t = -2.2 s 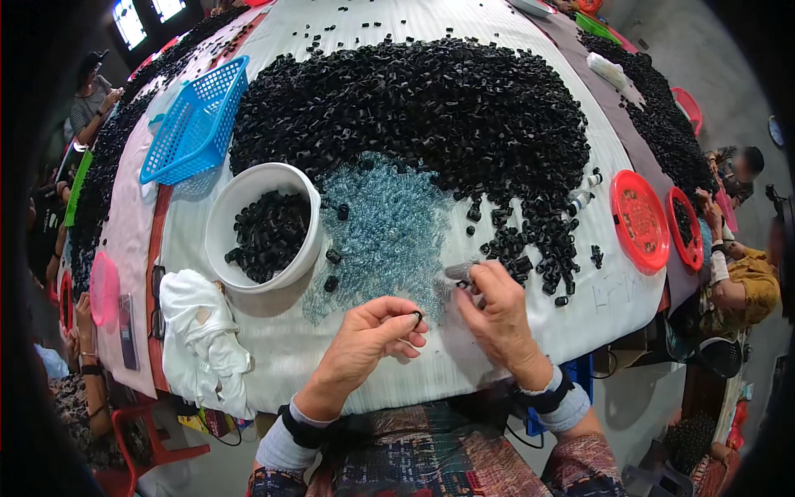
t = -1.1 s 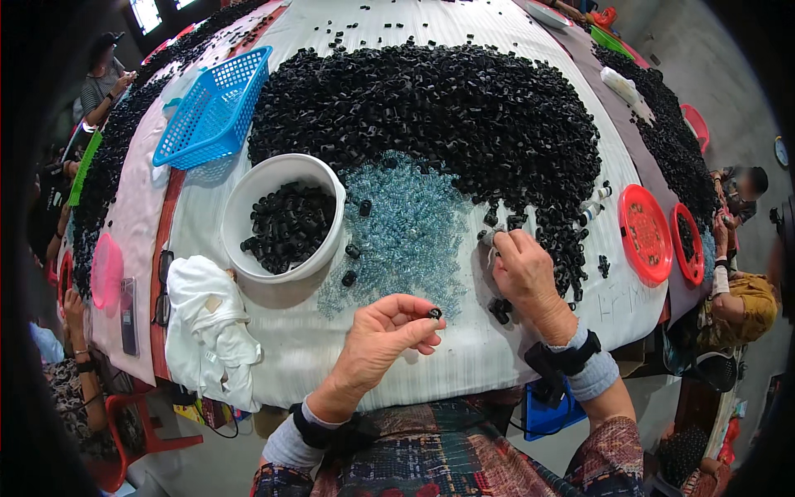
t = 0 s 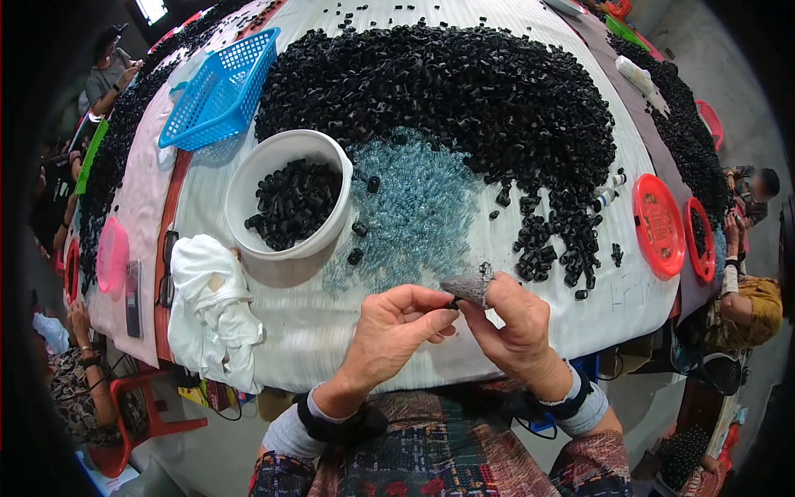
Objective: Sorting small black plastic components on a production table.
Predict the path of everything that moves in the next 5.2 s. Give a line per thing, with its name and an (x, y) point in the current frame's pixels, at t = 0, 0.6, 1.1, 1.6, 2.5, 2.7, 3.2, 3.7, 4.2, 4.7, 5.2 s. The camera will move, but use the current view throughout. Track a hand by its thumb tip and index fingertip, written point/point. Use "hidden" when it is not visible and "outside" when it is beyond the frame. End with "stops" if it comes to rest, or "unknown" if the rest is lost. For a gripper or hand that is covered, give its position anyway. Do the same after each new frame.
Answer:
small black plastic socket: (452, 304) (443, 297) (445, 298) (442, 301) (438, 300) (437, 298) (436, 290) (448, 299) (450, 308) (453, 310) (457, 302)
left hand: (449, 314)/(451, 301) (431, 302)/(438, 298) (430, 300)/(440, 297) (437, 308)/(437, 301) (440, 308)/(438, 298) (438, 307)/(436, 297) (426, 290)/(434, 288) (435, 303)/(444, 302) (439, 308)/(446, 311) (444, 310)/(449, 315) (445, 300)/(454, 299)
right hand: (470, 305)/(471, 294) (449, 317)/(456, 292) (431, 320)/(450, 296) (453, 298)/(449, 273) (456, 304)/(454, 292) (452, 304)/(450, 289) (433, 320)/(448, 285) (436, 317)/(453, 301) (440, 320)/(458, 310) (441, 322)/(461, 313) (445, 312)/(461, 302)

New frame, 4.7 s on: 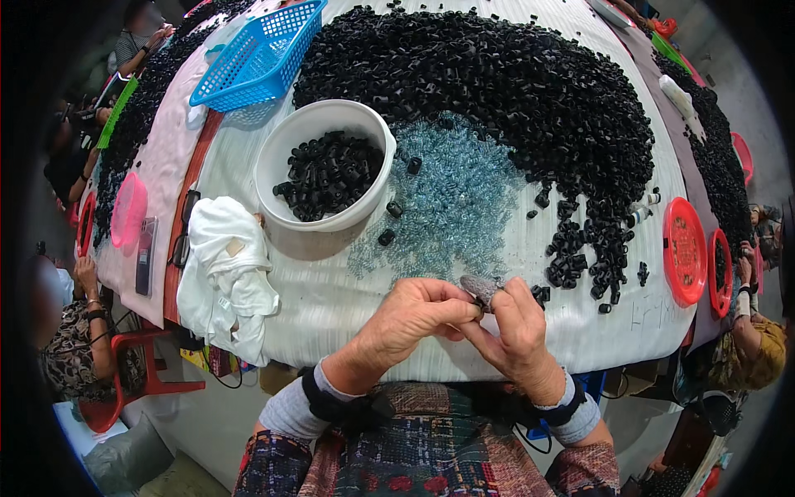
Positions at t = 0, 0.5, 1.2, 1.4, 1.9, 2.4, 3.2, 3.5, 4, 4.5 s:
small black plastic socket: (479, 306) (485, 298) (482, 288) (477, 291) (475, 292) (474, 291) (470, 288) (470, 289) (474, 284) (474, 291)
left hand: (472, 304)/(474, 310) (474, 294)/(482, 294) (471, 295)/(476, 291) (469, 299)/(474, 290) (470, 301)/(471, 289) (469, 299)/(471, 287) (465, 292)/(466, 287) (465, 292)/(466, 289) (460, 285)/(470, 282) (461, 294)/(471, 296)
right hand: (464, 316)/(488, 309) (470, 306)/(490, 298) (490, 289)/(484, 271) (490, 290)/(485, 272) (489, 291)/(486, 266) (486, 290)/(492, 269) (482, 289)/(486, 280) (481, 292)/(483, 280) (460, 311)/(483, 278) (456, 311)/(482, 296)

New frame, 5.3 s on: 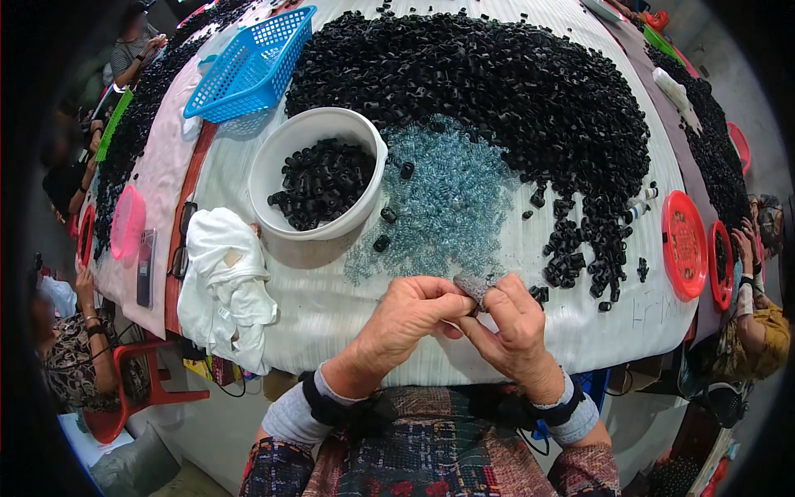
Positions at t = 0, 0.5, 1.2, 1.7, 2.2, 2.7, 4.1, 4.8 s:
small black plastic socket: (476, 307) (475, 300) (432, 253) hidden hidden hidden hidden hidden
left hand: (464, 302)/(469, 304) (466, 299)/(473, 303) (421, 256)/(434, 260) (300, 175)/(329, 171) (297, 211)/(316, 198) (333, 240)/(354, 233) (417, 258)/(432, 256) (467, 266)/(472, 262)
right hand: (461, 316)/(482, 308) (465, 312)/(490, 303) (477, 295)/(490, 236) (485, 263)/(480, 228) (385, 268)/(379, 255) (509, 264)/(503, 250) (563, 215)/(557, 199) (513, 267)/(511, 224)

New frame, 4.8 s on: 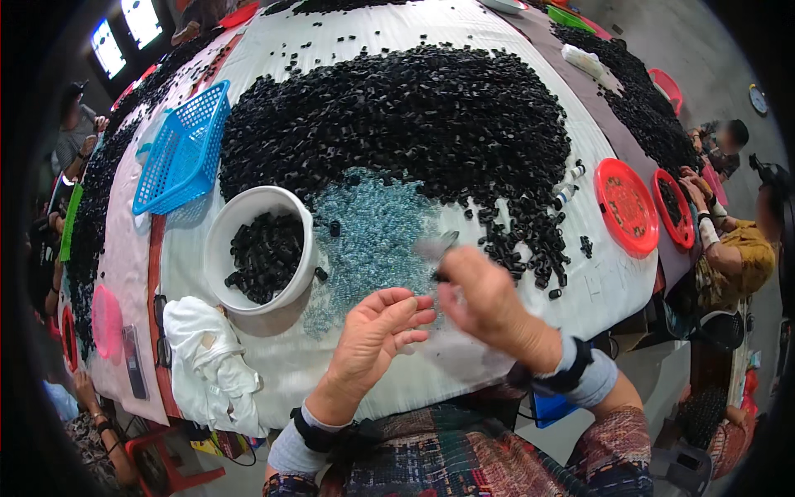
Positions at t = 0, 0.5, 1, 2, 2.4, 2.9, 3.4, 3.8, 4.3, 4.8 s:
small black plastic socket: (439, 276) (373, 312) (394, 313) (430, 314) (399, 317) (424, 319) (425, 319) (425, 315) (424, 316) (412, 309)
left hand: (407, 298)/(412, 293) (361, 305)/(368, 297) (390, 316)/(396, 308) (431, 318)/(434, 323) (406, 311)/(410, 304) (420, 330)/(422, 315) (424, 329)/(423, 316) (423, 327)/(424, 311) (422, 328)/(422, 310) (413, 322)/(413, 307)
right hand: (449, 288)/(433, 252) (490, 268)/(481, 244) (468, 292)/(458, 277) (440, 305)/(435, 288) (445, 297)/(443, 282) (435, 312)/(433, 283) (434, 314)/(433, 293) (440, 314)/(433, 292) (440, 316)/(432, 295) (487, 259)/(478, 234)

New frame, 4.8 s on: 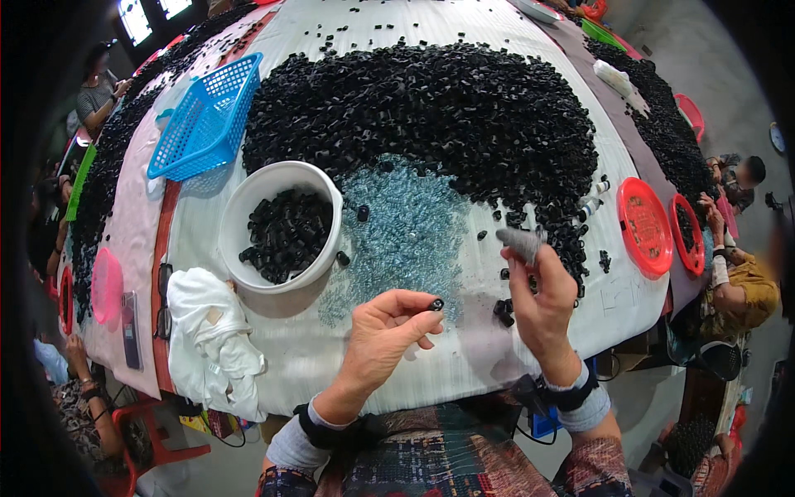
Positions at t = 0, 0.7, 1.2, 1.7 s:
right hand: (516, 263)/(512, 237) (502, 261)/(498, 255) stops

